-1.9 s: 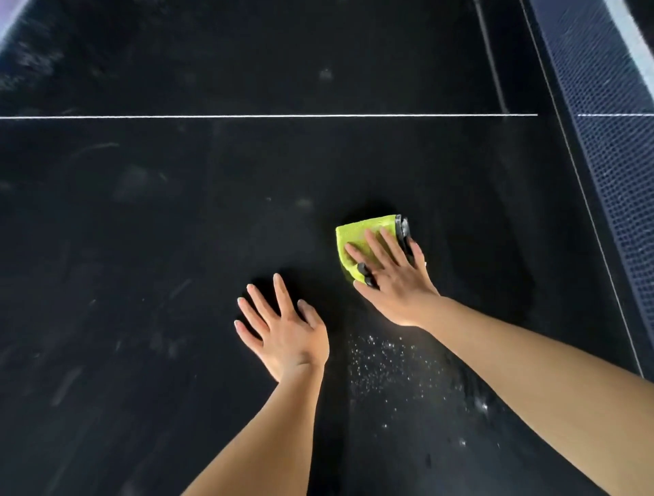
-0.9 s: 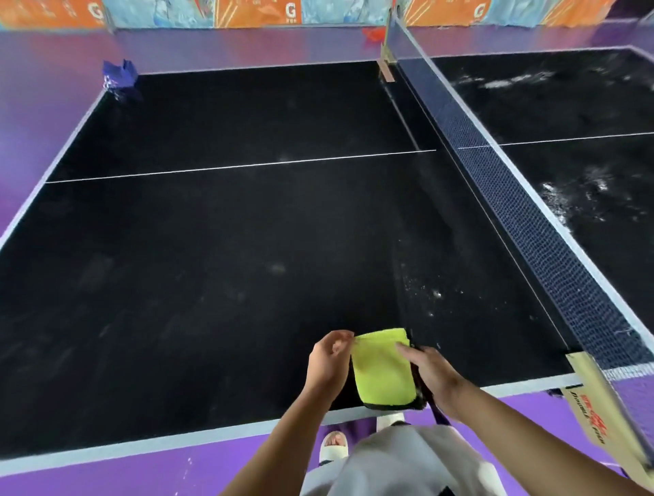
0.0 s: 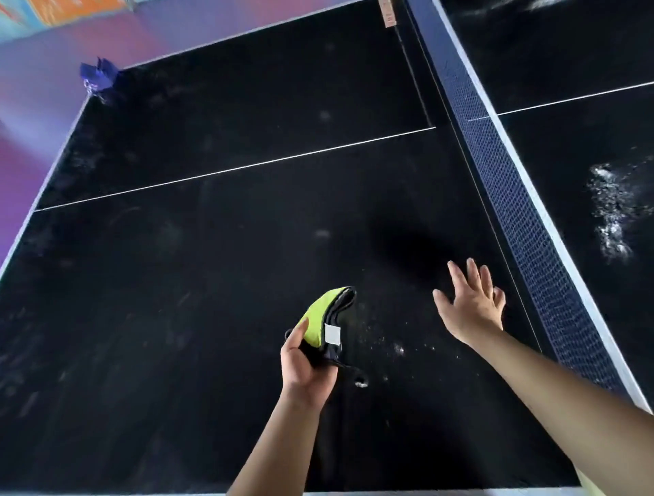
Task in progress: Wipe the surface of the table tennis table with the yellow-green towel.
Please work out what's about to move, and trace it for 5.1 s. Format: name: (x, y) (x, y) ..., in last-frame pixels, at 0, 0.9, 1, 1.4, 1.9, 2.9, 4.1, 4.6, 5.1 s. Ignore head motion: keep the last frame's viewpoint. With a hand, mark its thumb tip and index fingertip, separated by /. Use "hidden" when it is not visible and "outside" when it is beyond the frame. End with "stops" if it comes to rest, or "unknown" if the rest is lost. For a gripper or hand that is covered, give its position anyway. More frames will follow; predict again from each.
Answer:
two-sided yellow-green and gray towel: (325, 322) (353, 171) (356, 173) (337, 145) (364, 242) (363, 232) (326, 383) (384, 442) (387, 386)
left hand: (317, 321)/(319, 317) (352, 173)/(352, 161) (356, 184)/(357, 164) (348, 146)/(348, 134) (376, 260)/(391, 241) (373, 245)/(386, 242) (325, 377)/(322, 364) (381, 450)/(384, 441) (371, 376)/(371, 366)
right hand: (439, 289)/(454, 263) (431, 268)/(446, 244) stops

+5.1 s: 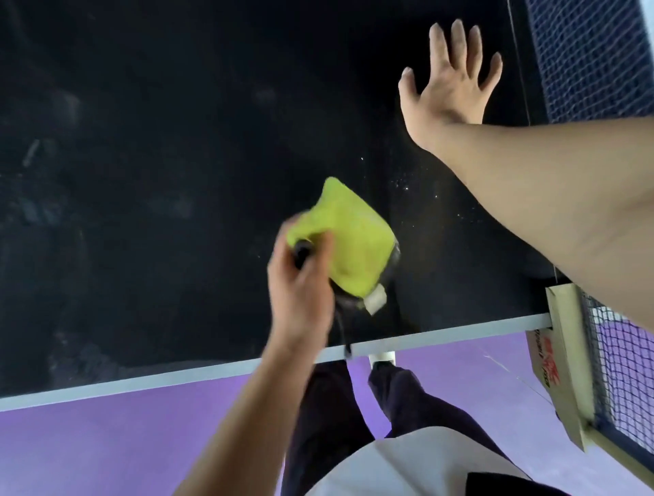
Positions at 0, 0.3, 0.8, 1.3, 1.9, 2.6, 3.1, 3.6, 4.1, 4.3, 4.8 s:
two-sided yellow-green and gray towel: (347, 240) (261, 235) (220, 215) (313, 306) (176, 192) (329, 89) (404, 314) outside outside outside (432, 8)
left hand: (325, 231)/(324, 217) (268, 221)/(269, 209) (243, 225)/(199, 191) (336, 342)/(327, 293) (165, 222)/(159, 203) (318, 117)/(315, 91) (375, 315)/(393, 322) outside outside outside (419, 3)/(434, 12)
right hand: (410, 71)/(441, 28) (410, 69)/(442, 27) (410, 72)/(442, 29) (409, 72)/(442, 30) (409, 67)/(442, 27) (409, 68)/(441, 26) (412, 70)/(442, 29) (412, 73)/(443, 32) (411, 81)/(442, 40) (410, 82)/(442, 39) (408, 82)/(436, 52)

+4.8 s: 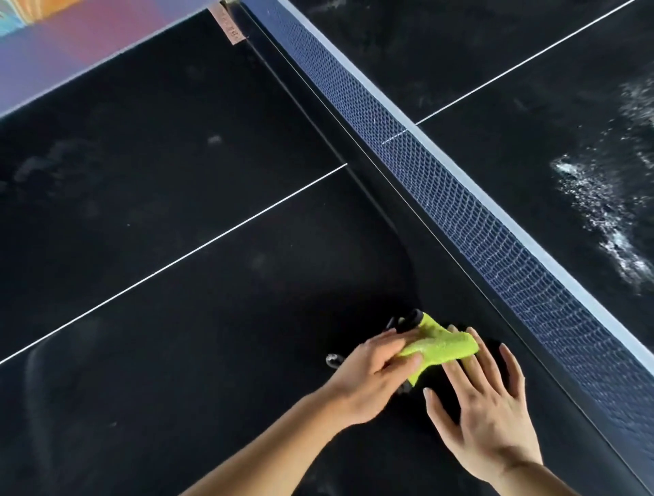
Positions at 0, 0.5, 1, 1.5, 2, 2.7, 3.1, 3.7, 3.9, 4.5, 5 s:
two-sided yellow-green and gray towel: (429, 346) (341, 166) (430, 256) (508, 367) outside outside (412, 414) outside outside outside outside
left hand: (417, 351)/(430, 341) (342, 168)/(342, 159) (432, 270)/(440, 251) (503, 399)/(508, 361) outside outside (444, 458)/(435, 407) outside outside outside outside
right hand: (430, 394)/(439, 344) (426, 388)/(436, 333) (429, 385)/(437, 334) outside outside outside outside outside outside outside outside

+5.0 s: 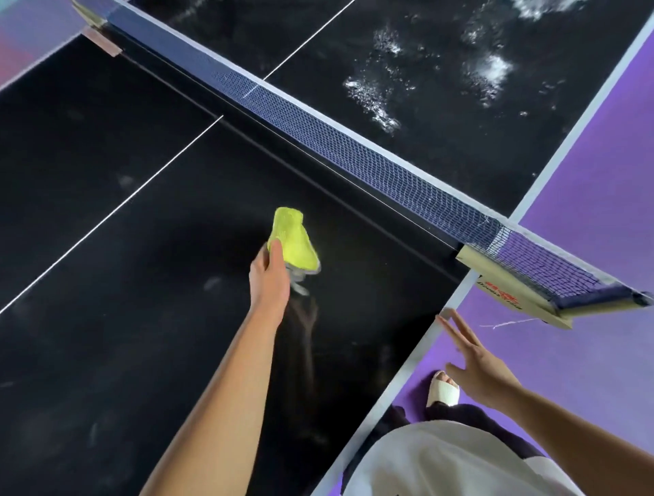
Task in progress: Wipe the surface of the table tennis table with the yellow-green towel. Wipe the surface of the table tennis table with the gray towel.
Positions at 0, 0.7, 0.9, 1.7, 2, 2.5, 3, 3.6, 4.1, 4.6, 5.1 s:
two-sided yellow-green and gray towel: (293, 243) (466, 321) (560, 367) outside outside outside outside outside (620, 115) (537, 168) (551, 158)
left hand: (277, 241)/(292, 250) (467, 329)/(466, 332) (542, 341)/(558, 350) outside outside outside outside outside (612, 158)/(618, 147) (496, 179)/(479, 177) (530, 197)/(519, 192)
right hand: (451, 369)/(441, 314) (506, 389)/(505, 352) (594, 383)/(549, 355) outside outside outside outside outside outside (561, 131)/(558, 131) (586, 132)/(593, 121)

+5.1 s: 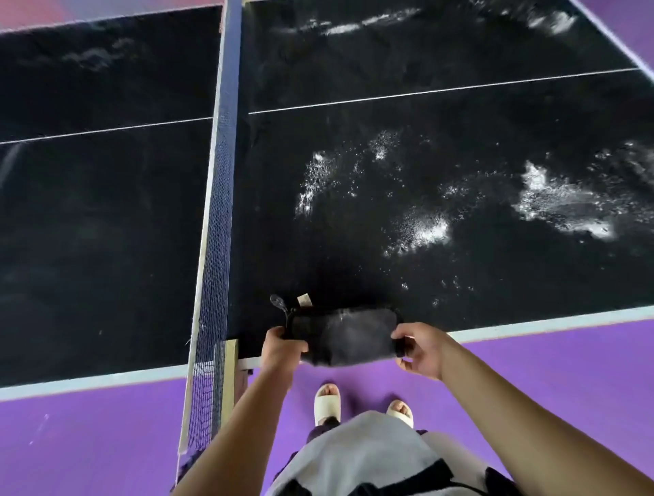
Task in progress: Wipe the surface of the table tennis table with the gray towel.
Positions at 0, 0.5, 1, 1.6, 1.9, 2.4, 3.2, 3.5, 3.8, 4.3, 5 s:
two-sided yellow-green and gray towel: (345, 335) (399, 273) (362, 278) (310, 237) (295, 141) (253, 115) (246, 270) (258, 335) (265, 370) (272, 269) (281, 170)
left hand: (303, 350)/(301, 338) (407, 328)/(420, 286) (341, 268)/(345, 266) (272, 231)/(274, 223) (282, 265)/(261, 248) (286, 281)/(268, 261) (279, 313)/(278, 307) (276, 407)/(278, 393) (272, 422)/(271, 408) (238, 257)/(279, 254) (272, 160)/(278, 157)
right hand: (392, 342)/(399, 336) (416, 266)/(385, 268) (379, 293)/(361, 266) (312, 215)/(293, 229) (286, 135)/(290, 143) (240, 129)/(248, 119) (247, 294)/(230, 268) (260, 364)/(243, 336) (274, 382)/(263, 373) (244, 281)/(237, 267) (353, 210)/(374, 195)

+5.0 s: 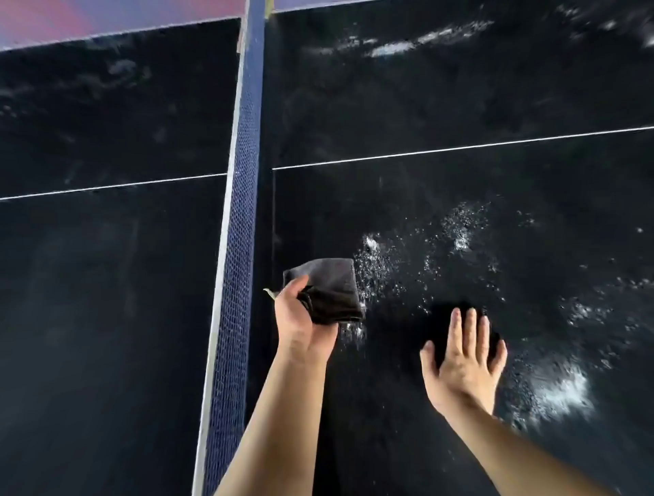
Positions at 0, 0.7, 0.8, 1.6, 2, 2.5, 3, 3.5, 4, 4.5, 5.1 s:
two-sided yellow-green and gray towel: (325, 290) (315, 172) (315, 172) (358, 340) outside outside (337, 309) (328, 174) (363, 182) (384, 303) outside
left hand: (311, 277)/(320, 267) (336, 177)/(324, 158) (336, 178)/(325, 158) (382, 368)/(383, 327) outside outside (341, 300)/(339, 295) (349, 183)/(326, 165) (377, 194)/(366, 175) (391, 331)/(394, 295) outside
right hand: (432, 343)/(459, 313) (433, 341)/(461, 314) (431, 342)/(460, 313) (434, 338)/(460, 308) (433, 341)/(459, 312) (433, 341)/(460, 312) (432, 341)/(460, 314) (431, 341)/(461, 312) (432, 342)/(460, 314) (431, 341)/(458, 313) (516, 446)/(503, 400)

